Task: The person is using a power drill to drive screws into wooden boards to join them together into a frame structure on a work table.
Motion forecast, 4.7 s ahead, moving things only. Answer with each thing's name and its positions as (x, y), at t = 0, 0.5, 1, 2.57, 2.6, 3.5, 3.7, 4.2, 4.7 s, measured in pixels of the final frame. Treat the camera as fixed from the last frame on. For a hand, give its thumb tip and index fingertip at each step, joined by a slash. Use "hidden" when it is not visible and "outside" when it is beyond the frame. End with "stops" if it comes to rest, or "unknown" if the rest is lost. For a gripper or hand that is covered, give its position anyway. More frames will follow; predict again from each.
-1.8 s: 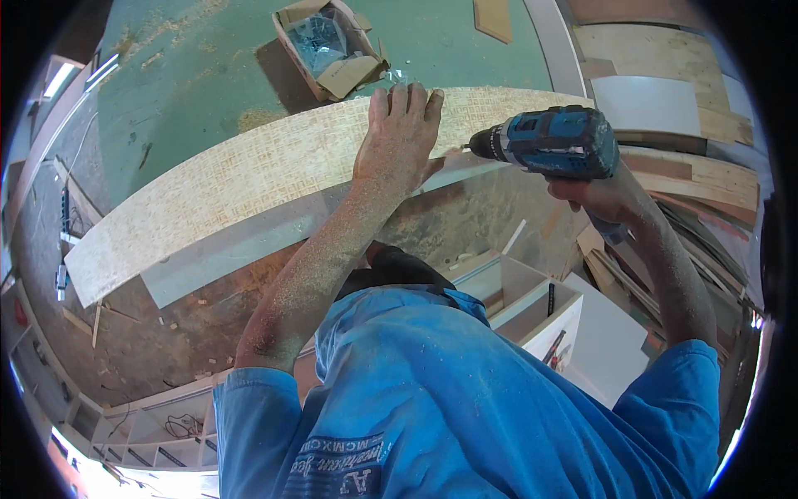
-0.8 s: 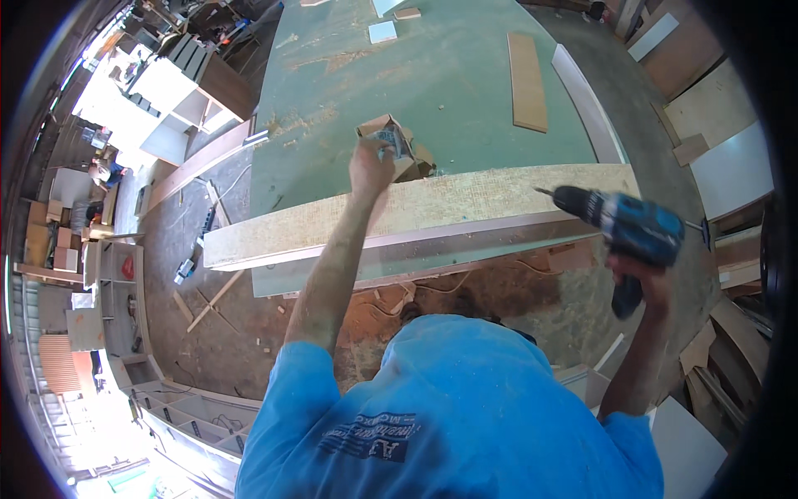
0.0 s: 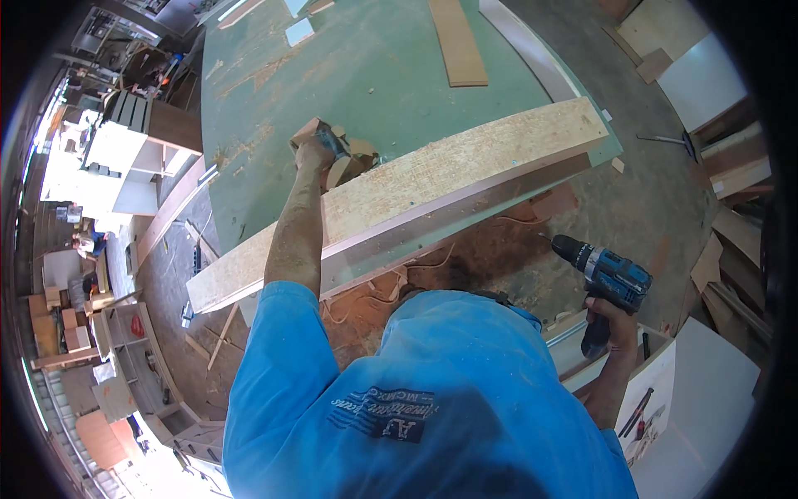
blue and black cordless drill: (614, 277) (550, 255) (381, 325) (265, 243) (267, 238) (265, 231) (267, 229) stops
small metal screw: hidden hidden (309, 282) (322, 232) (324, 229) (325, 234) (326, 234) (331, 231) (326, 238)
left hand: (333, 150)/(324, 142) (270, 209)/(279, 209) (299, 279)/(306, 278) (319, 234)/(325, 228) (322, 231)/(327, 225) (323, 238)/(328, 232) (323, 239)/(328, 231) (328, 237)/(330, 232) (321, 240)/(325, 235)
right hand: (591, 303)/(594, 285) (529, 290)/(527, 270) (363, 350)/(365, 335) (292, 286)/(301, 270) (291, 280)/(301, 263) (287, 270)/(298, 251) (288, 269)/(301, 250) (300, 267)/(308, 257) (300, 266)/(308, 259)

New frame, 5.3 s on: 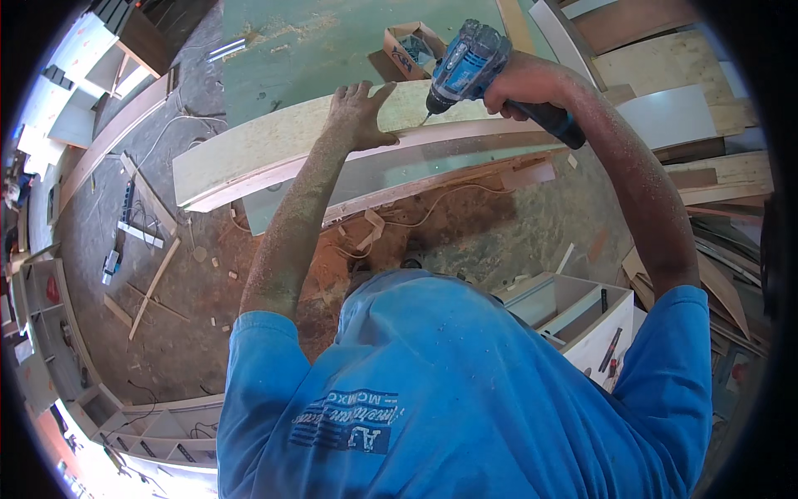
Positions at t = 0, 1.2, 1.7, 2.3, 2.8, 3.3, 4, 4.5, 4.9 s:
blue and black cordless drill: (470, 64) (478, 63) (485, 67) (485, 69) (490, 76) (490, 80) (488, 92) (574, 164) (584, 164)
left hand: (393, 143)/(392, 84) (403, 138)/(393, 87) (403, 136)/(396, 86) (404, 137)/(396, 88) (406, 139)/(397, 91) (405, 136)/(395, 88) (393, 141)/(387, 89) (406, 45)/(405, 45) (407, 67)/(404, 62)
right hand: (495, 107)/(499, 104) (493, 103)/(498, 102) (499, 107)/(506, 110) (498, 109)/(502, 108) (497, 115)/(501, 113) (495, 117)/(501, 116) (504, 123)/(493, 98) (558, 186)/(559, 177) (573, 185)/(567, 175)

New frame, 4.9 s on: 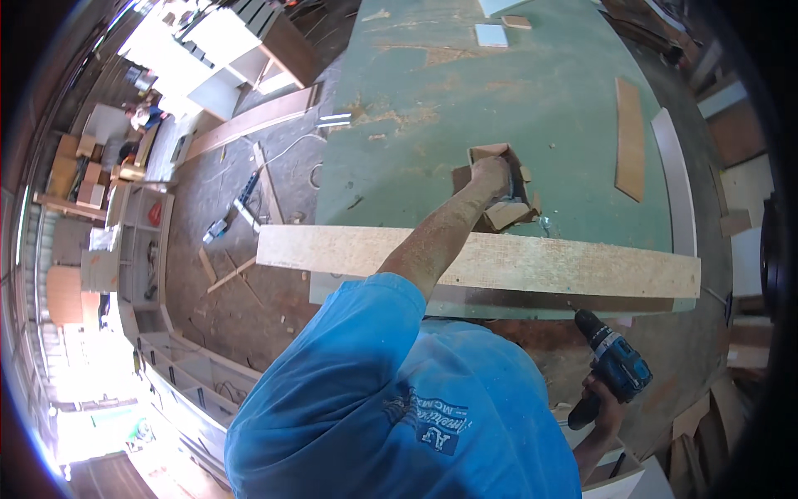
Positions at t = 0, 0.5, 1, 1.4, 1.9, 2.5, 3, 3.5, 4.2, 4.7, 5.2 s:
blue and black cordless drill: (618, 363) (600, 322) (435, 339) (354, 387) (351, 394) (353, 395) (332, 386) (292, 253) (310, 242) (315, 238) (319, 241)
small metal screw: hidden (456, 170) (368, 250) (310, 305) (308, 300) (324, 309) (310, 306) (357, 259) (362, 256) (366, 255) (359, 263)
left hand: (496, 188)/(497, 179) (466, 180)/(462, 173) (329, 282)/(346, 277) (310, 310)/(322, 305) (300, 300)/(315, 298) (313, 300)/(325, 303) (298, 298)/(310, 296) (356, 263)/(363, 256) (359, 258)/(365, 255) (361, 257)/(366, 254) (357, 263)/(362, 260)
right hand: (591, 383)/(595, 367) (571, 348)/(575, 330) (406, 356)/(415, 336) (331, 396)/(339, 384) (329, 399)/(339, 385) (332, 400)/(340, 387) (322, 401)/(332, 386) (299, 299)/(320, 284) (313, 284)/(336, 272) (320, 284)/(338, 268) (328, 289)/(343, 285)

